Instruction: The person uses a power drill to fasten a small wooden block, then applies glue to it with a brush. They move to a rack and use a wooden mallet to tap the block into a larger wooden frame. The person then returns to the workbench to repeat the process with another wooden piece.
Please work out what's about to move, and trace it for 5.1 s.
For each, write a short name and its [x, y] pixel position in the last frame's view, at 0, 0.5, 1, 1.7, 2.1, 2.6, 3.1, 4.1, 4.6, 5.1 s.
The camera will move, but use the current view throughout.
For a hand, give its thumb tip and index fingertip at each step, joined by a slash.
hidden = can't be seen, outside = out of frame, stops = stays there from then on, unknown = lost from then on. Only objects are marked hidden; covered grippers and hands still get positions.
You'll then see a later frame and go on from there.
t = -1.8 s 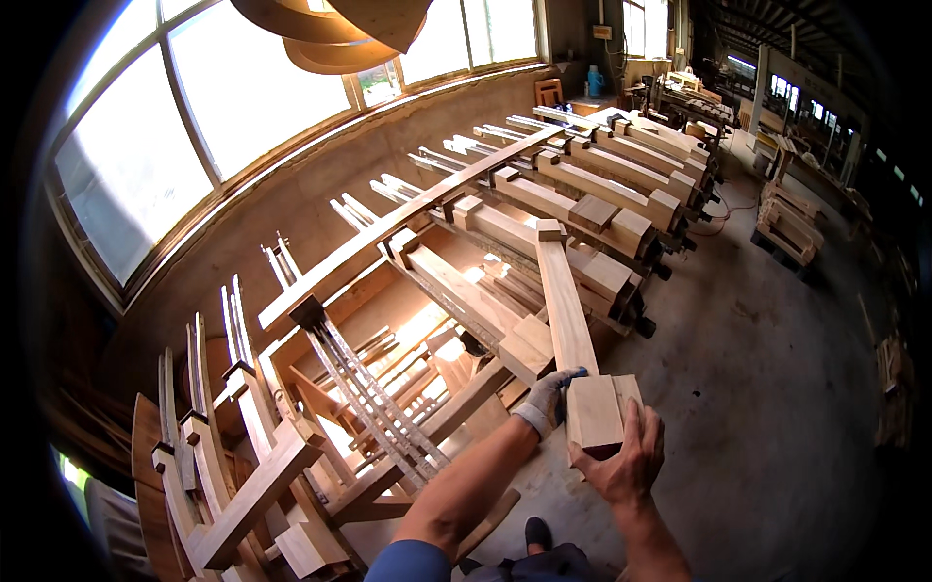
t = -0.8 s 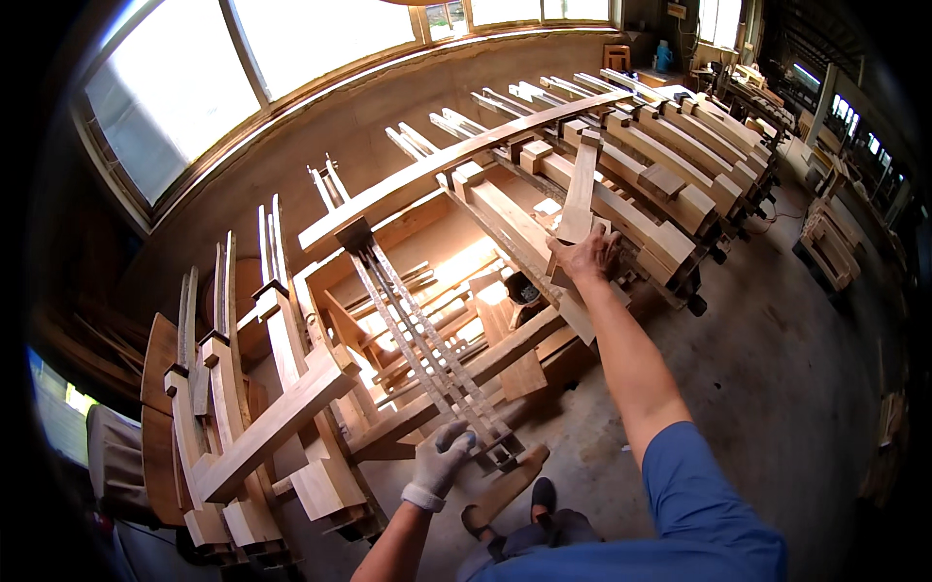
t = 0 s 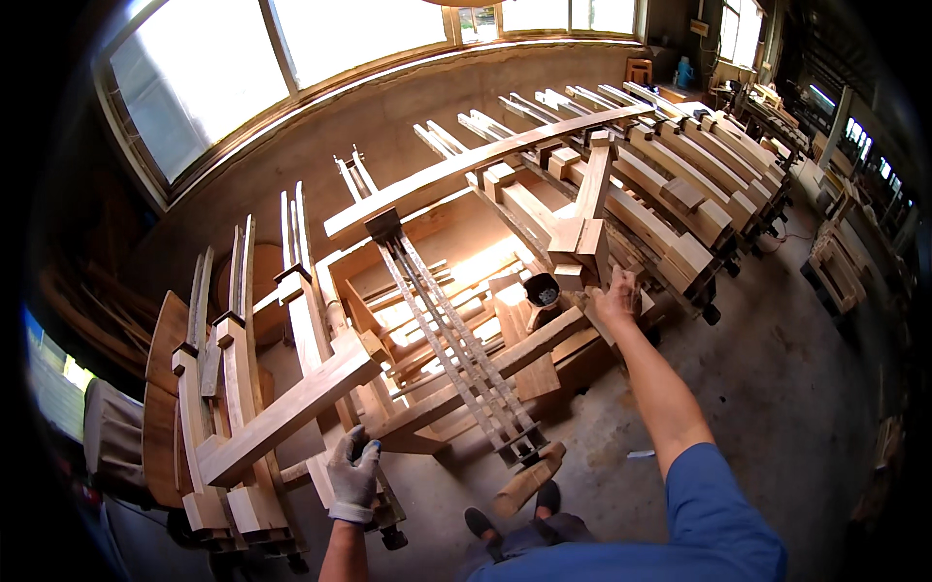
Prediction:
wooden leg with glued end blocks: [291, 409] [291, 409] [292, 413] [246, 386] [168, 291] [357, 328] [460, 361] [434, 309] [436, 307] [441, 321]
left hand: [374, 447]/[361, 431] [310, 441]/[278, 411] [294, 440]/[270, 402] [247, 428]/[220, 405] [183, 308]/[166, 277] [247, 272]/[279, 241] [406, 323]/[442, 312] [452, 315]/[452, 326] [462, 319]/[451, 320] [464, 337]/[432, 326]
right hand: [593, 290]/[615, 264] [583, 304]/[592, 277] [614, 471]/[618, 459] [613, 477]/[616, 473] [558, 404]/[562, 393] [596, 369]/[530, 368] [603, 441]/[574, 428] [472, 426]/[496, 369] [478, 425]/[500, 368] [478, 439]/[505, 374]

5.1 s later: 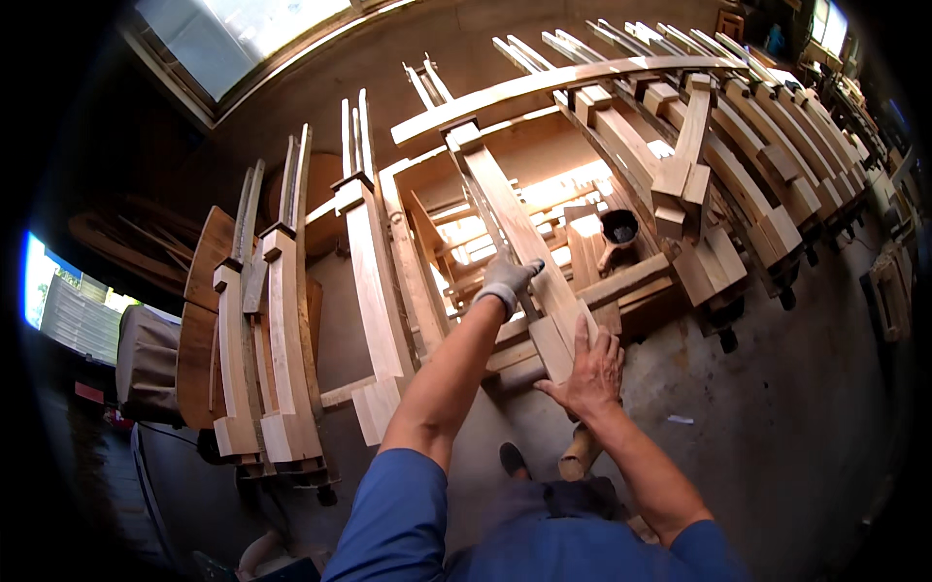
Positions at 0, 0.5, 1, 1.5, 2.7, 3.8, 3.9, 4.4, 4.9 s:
wooden clamp-tightening handle: [580, 453] [580, 453] [589, 451] [590, 451] [598, 467] [589, 434] [586, 441] [595, 435] [609, 401]
left hand: [547, 265]/[511, 247] [565, 260]/[501, 231] stops
right hand: [547, 382]/[590, 317] [642, 407]/[653, 387] [624, 427]/[623, 423] [624, 426]/[623, 422] [621, 406]/[615, 400] [635, 414]/[650, 386] [629, 411]/[643, 385] [605, 475]/[543, 452] [660, 427]/[664, 392]

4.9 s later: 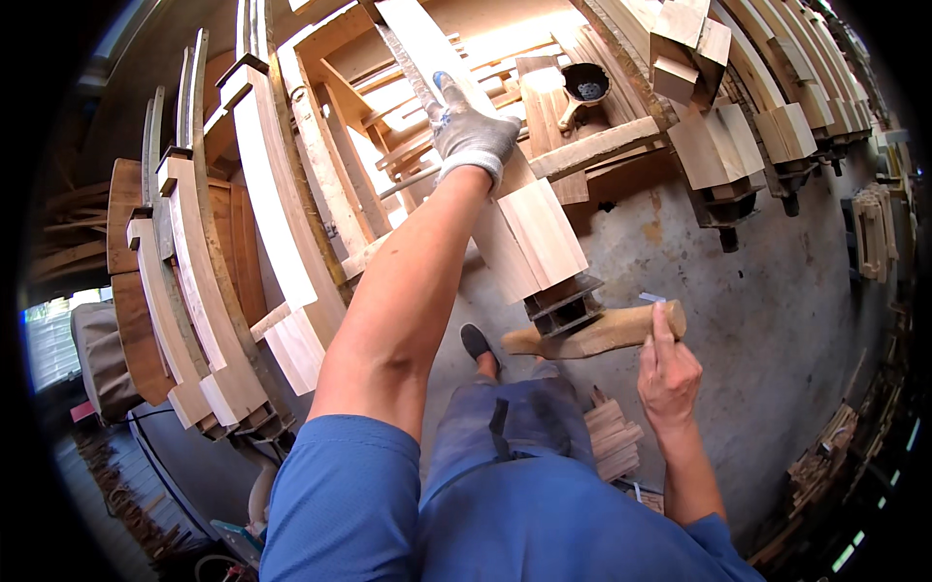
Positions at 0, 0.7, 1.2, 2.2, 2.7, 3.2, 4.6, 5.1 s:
wooden leg with glued end blocks: [469, 109] [472, 109] [468, 123] [466, 135] [463, 113] stops
wooden clamp-tightening handle: [594, 333] [569, 342] [554, 356] [550, 373] [544, 344] [565, 358] [394, 403] [401, 394]
left hand: [510, 118]/[434, 81] [510, 119]/[438, 80] [502, 122]/[432, 84] [496, 123]/[429, 87] [459, 163]/[412, 146] [541, 401]/[526, 378] [340, 423]/[329, 410] [367, 411]/[352, 388]
right hand: [651, 343]/[659, 303] [645, 299]/[644, 295] [630, 301]/[626, 295] [601, 303]/[596, 295] [608, 292]/[597, 278] [614, 316]/[610, 297] [475, 367]/[468, 347] [530, 393]/[543, 366]

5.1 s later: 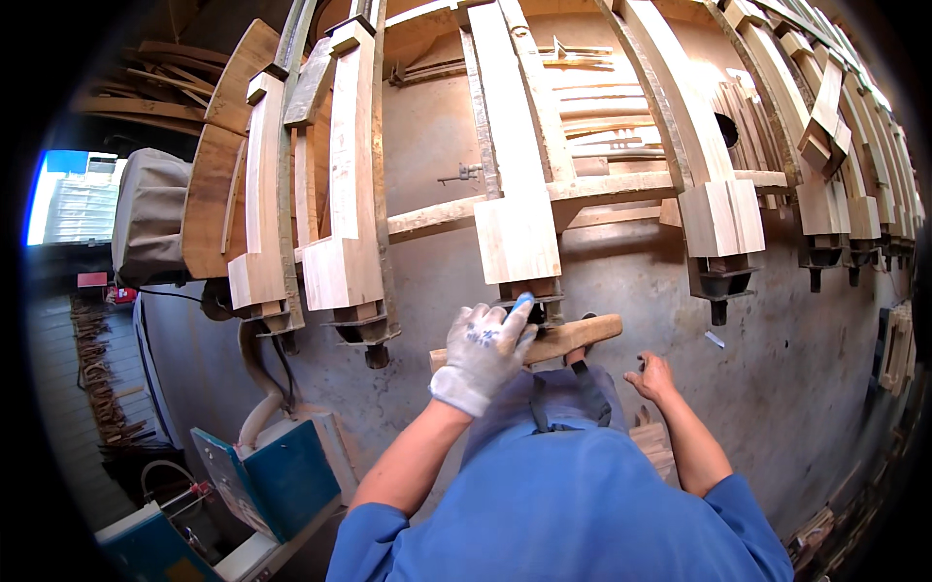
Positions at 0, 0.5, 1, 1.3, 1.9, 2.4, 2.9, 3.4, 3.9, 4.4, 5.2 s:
wooden leg with glued end blocks: [826, 113] [826, 113] [826, 113] [826, 113] [826, 113] [826, 113] [826, 113] [806, 89] [807, 86] hidden hidden
left hand: [528, 332]/[527, 302] [527, 312]/[535, 291] [540, 300]/[543, 284] [542, 305]/[544, 283] [531, 317]/[525, 293] [712, 365]/[725, 349] [845, 202]/[850, 179] [807, 106]/[785, 78] [806, 106]/[783, 81] [881, 149]/[877, 116] [898, 189]/[897, 169]
right hand: [626, 378]/[641, 357] [632, 381]/[637, 381] [636, 361]/[639, 362] [636, 387]/[639, 389] [627, 420]/[627, 421] [690, 418]/[690, 419] [688, 438]/[683, 442] [752, 410]/[739, 414] [739, 413]/[732, 418] [768, 392]/[764, 394] [782, 396]/[780, 400]

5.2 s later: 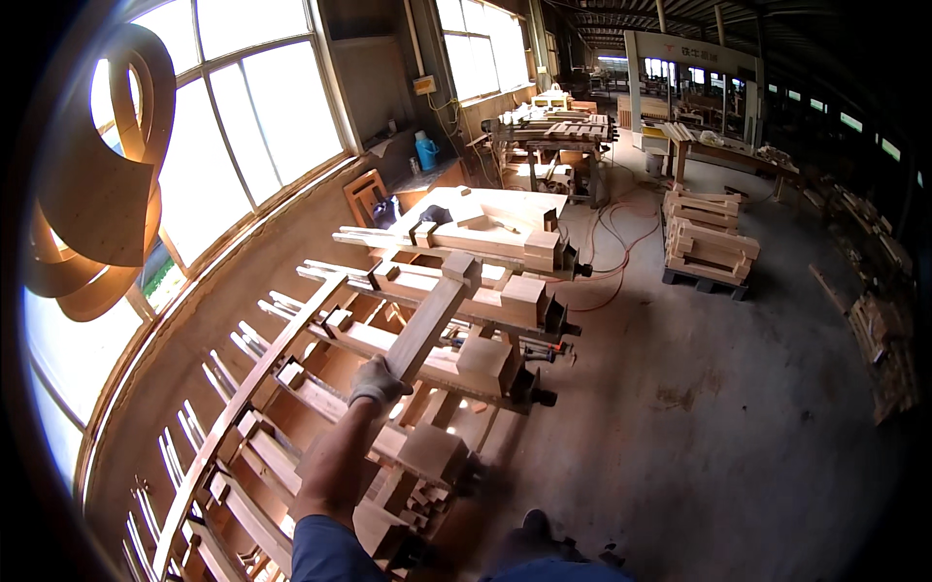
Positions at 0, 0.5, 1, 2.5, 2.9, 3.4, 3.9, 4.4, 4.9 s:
wooden leg with glued end blocks: [403, 355] [442, 323] [437, 312] hidden hidden hidden hidden hidden hidden
left hand: [409, 391]/[385, 371] [439, 354]/[420, 341] [416, 332]/[395, 315] [733, 345]/[734, 341] [752, 362]/[751, 364] [793, 343]/[795, 339] [783, 348]/[786, 343] [669, 366]/[675, 372] [658, 382]/[648, 381]
right hand: outside outside [673, 537]/[677, 545] [754, 341]/[757, 346] [761, 301]/[762, 305] [801, 297]/[801, 300] [783, 294]/[783, 295] [767, 393]/[771, 400] [740, 480]/[740, 484]

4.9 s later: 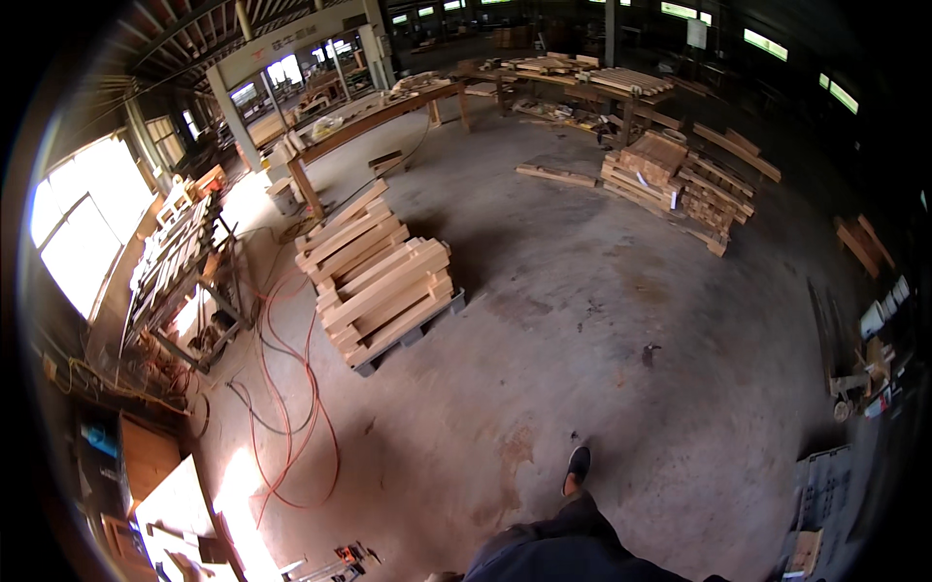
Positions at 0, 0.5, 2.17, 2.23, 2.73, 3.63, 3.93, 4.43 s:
left hand: [461, 566]/[451, 565] [495, 450]/[493, 450] [489, 313]/[489, 321] [488, 307]/[489, 315] [452, 274]/[454, 279] [478, 223]/[482, 234] [467, 220]/[471, 229] [411, 217]/[412, 227]
right hand: [636, 550]/[639, 551] [643, 428]/[643, 435] [565, 228]/[571, 232] [554, 216]/[559, 221] [532, 215]/[537, 219] [493, 165]/[496, 167] [479, 165]/[481, 166] [481, 158]/[484, 158]

